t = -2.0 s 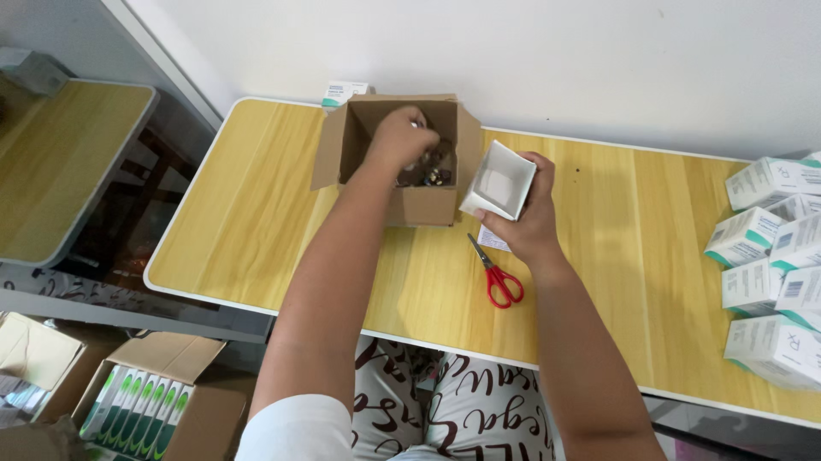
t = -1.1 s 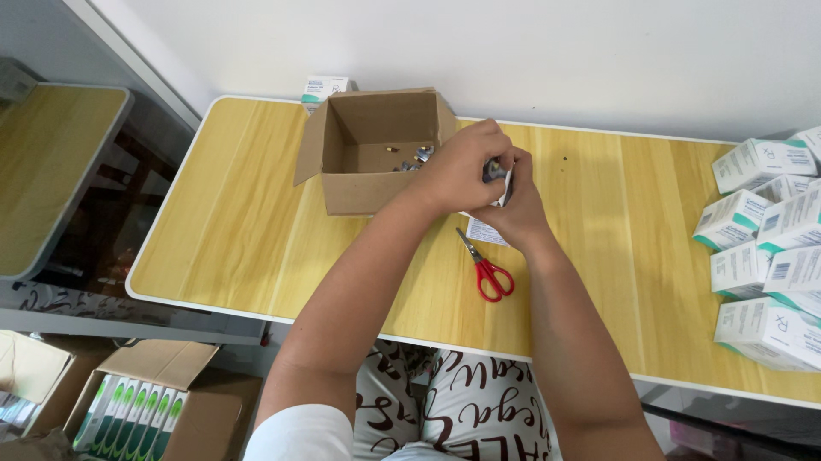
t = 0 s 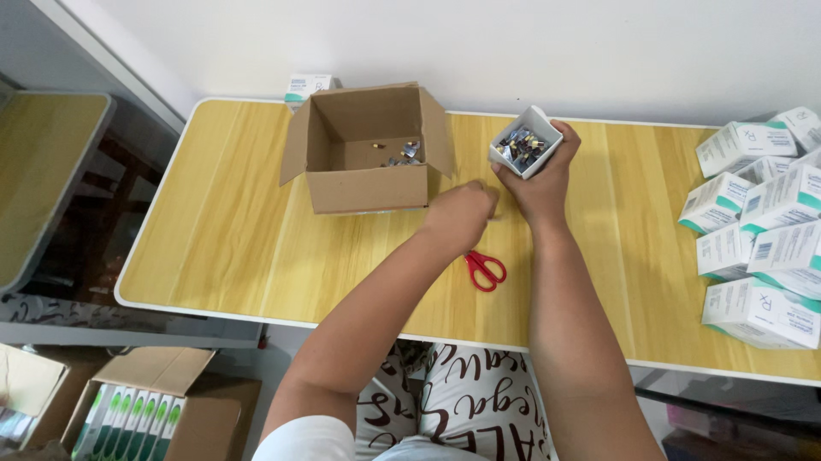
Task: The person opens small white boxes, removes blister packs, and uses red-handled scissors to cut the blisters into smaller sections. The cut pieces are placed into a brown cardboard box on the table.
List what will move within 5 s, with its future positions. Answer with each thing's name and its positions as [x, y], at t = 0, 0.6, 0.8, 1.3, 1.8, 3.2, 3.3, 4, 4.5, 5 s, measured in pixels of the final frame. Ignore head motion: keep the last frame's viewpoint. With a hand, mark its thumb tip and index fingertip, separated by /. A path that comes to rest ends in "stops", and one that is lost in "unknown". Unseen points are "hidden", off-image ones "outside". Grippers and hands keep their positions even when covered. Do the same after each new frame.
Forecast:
small white medicine box: [525, 143] [514, 148] [512, 150] [502, 153] [509, 152] [515, 150] [526, 152] [523, 150] [515, 148] [505, 149]
folded paper leaflet: [488, 170] [506, 122] hidden hidden hidden hidden hidden hidden hidden hidden
handful of cut blister pieces: [521, 147] [511, 152] [507, 151] [499, 154] [504, 155] [507, 154] [508, 154] [517, 151] [508, 149] [498, 150]
left hand: [484, 222]/[488, 203] [497, 130]/[490, 120] [484, 137]/[491, 122] [467, 144]/[473, 111] [484, 131]/[481, 135] [489, 146]/[497, 127] [501, 157]/[510, 141] [515, 141]/[506, 136] [486, 137]/[490, 134] [472, 129]/[471, 117]
right hand: [494, 159]/[552, 124] [476, 169]/[534, 126] [475, 172]/[530, 125] [469, 180]/[518, 129] [474, 175]/[524, 129] [471, 174]/[533, 130] [476, 163]/[546, 135] [474, 162]/[547, 144] [477, 160]/[544, 141] [466, 164]/[536, 142]

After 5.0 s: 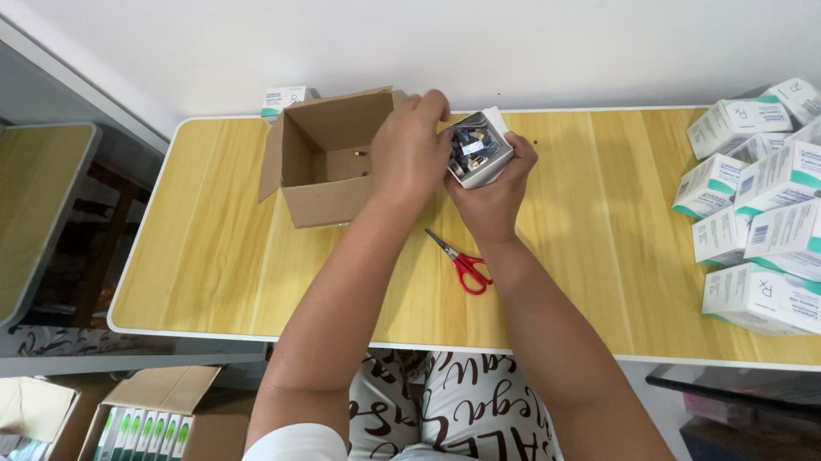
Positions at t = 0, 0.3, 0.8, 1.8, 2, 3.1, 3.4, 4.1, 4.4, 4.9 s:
small white medicine box: [477, 149] [471, 151] [473, 152] [463, 153] [464, 153] [472, 151] [479, 147] [460, 160] stops
brown cardboard box: [339, 156] [339, 156] [339, 156] [339, 156] [339, 156] [339, 156] [339, 156] [352, 158] [357, 170] [348, 169]
handful of cut blister pieces: [472, 150] [468, 152] [466, 154] [458, 159] [459, 159] [468, 156] [476, 152] [460, 166] stops
handful of cut blister pieces: hidden hidden hidden hidden hidden hidden hidden [395, 171] [403, 184] [411, 137]
left hand: [442, 131]/[439, 119] [433, 134]/[441, 115] [437, 139]/[442, 128] [428, 138]/[438, 123] [439, 144]/[442, 117] [438, 140]/[435, 136] [387, 102]/[371, 96] [398, 195]/[396, 165] [390, 210]/[399, 198] [438, 126]/[431, 114]
right hand: [442, 166]/[508, 139] [437, 168]/[502, 138] [434, 176]/[497, 139] [436, 181]/[489, 138] [435, 180]/[489, 138] [443, 173]/[500, 135] [452, 163]/[513, 129] [442, 188]/[483, 142] stops

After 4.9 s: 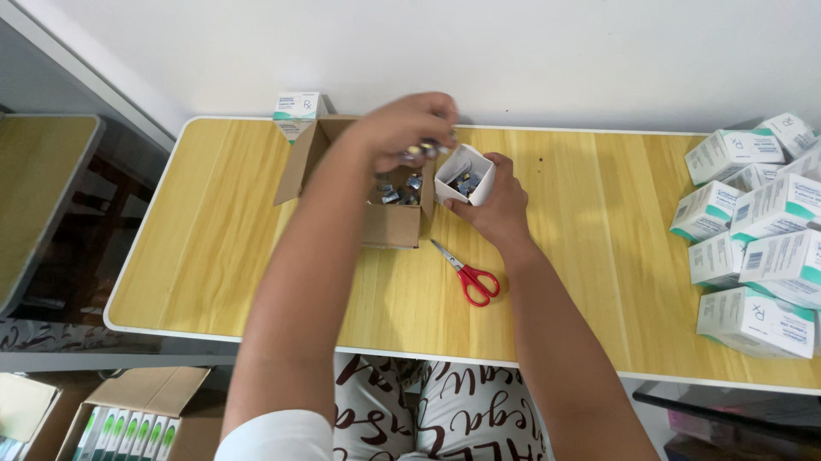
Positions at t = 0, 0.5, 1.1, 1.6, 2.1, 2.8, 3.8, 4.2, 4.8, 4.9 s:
small white medicine box: [464, 177] [479, 185] [477, 185] [477, 188] [465, 178] [456, 178] stops
brown cardboard box: [364, 179] [364, 179] [364, 179] [364, 179] [356, 181] [355, 191] [328, 210] [340, 209] [325, 200] [326, 197]
handful of cut blister pieces: [423, 150] [448, 169] [472, 189] hidden hidden hidden hidden hidden hidden hidden
handful of cut blister pieces: hidden hidden hidden hidden hidden [398, 217] [382, 231] [398, 127] [467, 165] hidden
handful of cut blister pieces: hidden hidden hidden hidden hidden hidden hidden [369, 225] [358, 212] [356, 209]
left hand: [450, 141]/[444, 128] [470, 168]/[476, 166] [467, 163]/[488, 152] [501, 154]/[463, 164] [385, 189]/[360, 158] [387, 237]/[384, 217] [365, 248]/[373, 233] [403, 155]/[399, 141] [447, 161]/[473, 150] [452, 159]/[476, 138]
right hand: [446, 204]/[488, 159] [448, 207]/[489, 158] [443, 202]/[490, 157] [451, 194]/[495, 158] [450, 192]/[494, 153] [434, 238]/[436, 240] [377, 275]/[381, 185] [370, 260]/[386, 190] [387, 260]/[391, 205] [385, 258]/[388, 206]

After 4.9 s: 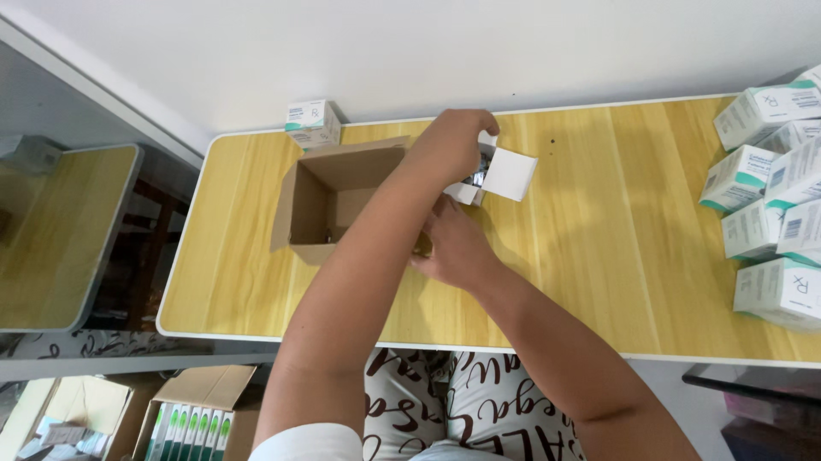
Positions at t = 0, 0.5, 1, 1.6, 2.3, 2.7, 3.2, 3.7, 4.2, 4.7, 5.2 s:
brown cardboard box: [346, 201] [322, 195] [314, 218] [319, 205] [340, 197] stops
handful of cut blister pieces: [376, 211] [367, 202] [378, 207] [401, 212] [376, 157] [471, 156] [485, 152] hidden hidden hidden hidden
left hand: [466, 152]/[490, 129] [332, 207]/[341, 203] [377, 229]/[343, 211] [413, 229]/[406, 205] [386, 138]/[382, 144] [484, 152]/[472, 146] [477, 162]/[492, 136] [453, 244]/[457, 240] [460, 224]/[464, 214] [459, 232]/[470, 220] [473, 152]/[472, 145]
right hand: [408, 256]/[406, 205] [399, 251]/[406, 238] [400, 256]/[405, 244] [394, 249]/[402, 231] [456, 202]/[477, 170] [538, 175]/[559, 156] [538, 174]/[553, 158] [475, 183]/[482, 172] [495, 173]/[488, 164] [500, 179]/[483, 166] [504, 186]/[487, 182]

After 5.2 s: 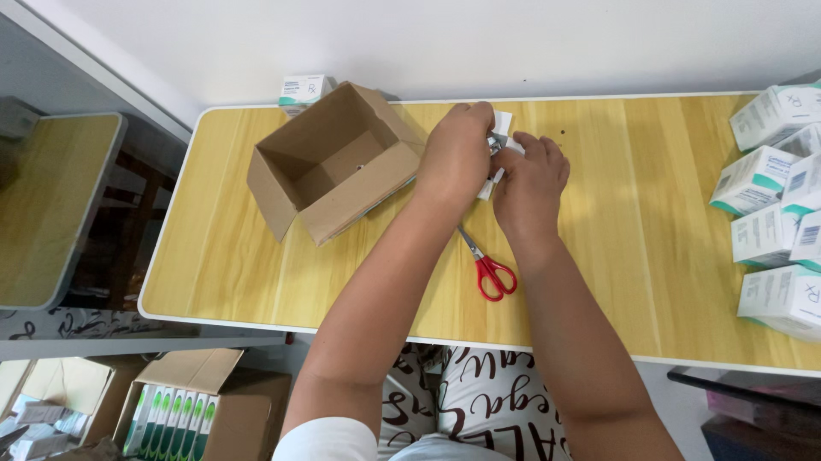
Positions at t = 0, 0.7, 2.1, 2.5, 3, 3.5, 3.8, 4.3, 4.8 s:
small white medicine box: [496, 151] [480, 174] stops
brown cardboard box: [335, 161] [310, 173] [325, 231] [358, 223] [343, 202] [337, 189] [343, 191] [344, 184] [349, 184]
handful of cut blister pieces: hidden [355, 190] hidden hidden [376, 241] [385, 170] [489, 96] [487, 146] hidden
left hand: [482, 141]/[481, 133] [306, 232]/[318, 198] [314, 281]/[313, 286] [327, 251]/[332, 252] [310, 250]/[324, 255] [332, 230]/[343, 232] [341, 227]/[346, 224] stops
right hand: [511, 178]/[493, 173] [479, 166]/[478, 165] [364, 261]/[356, 237] [368, 257]/[368, 249] [369, 250]/[376, 239] [362, 178]/[375, 176] [452, 89]/[464, 104] [478, 112]/[488, 130] [507, 92]/[495, 98]

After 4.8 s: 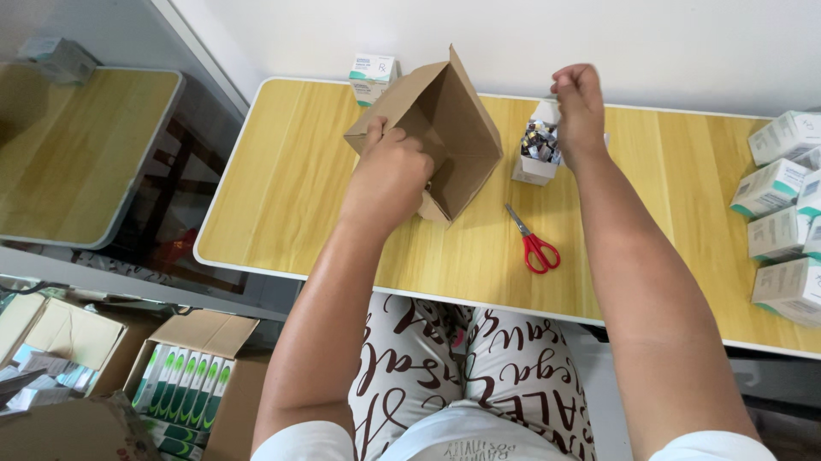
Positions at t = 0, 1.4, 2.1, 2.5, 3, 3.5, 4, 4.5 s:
brown cardboard box: [428, 134] [436, 162] [420, 157] [359, 174] [343, 151] stops
small cut blister piece: hidden [427, 240] [523, 144] [584, 82] hidden hidden hidden hidden
left hand: [406, 177]/[414, 180] [383, 224]/[388, 228] [374, 222]/[380, 222] [330, 212]/[335, 207] [503, 202]/[499, 164] [556, 172]/[532, 122] [559, 212]/[530, 123] [554, 200]/[526, 122]
right hand: [571, 72]/[557, 79] [446, 258]/[438, 245] [422, 230]/[458, 223] [551, 68]/[567, 91] [585, 84]/[575, 98] [574, 155]/[613, 131] [566, 158]/[617, 116] [554, 149]/[562, 136]

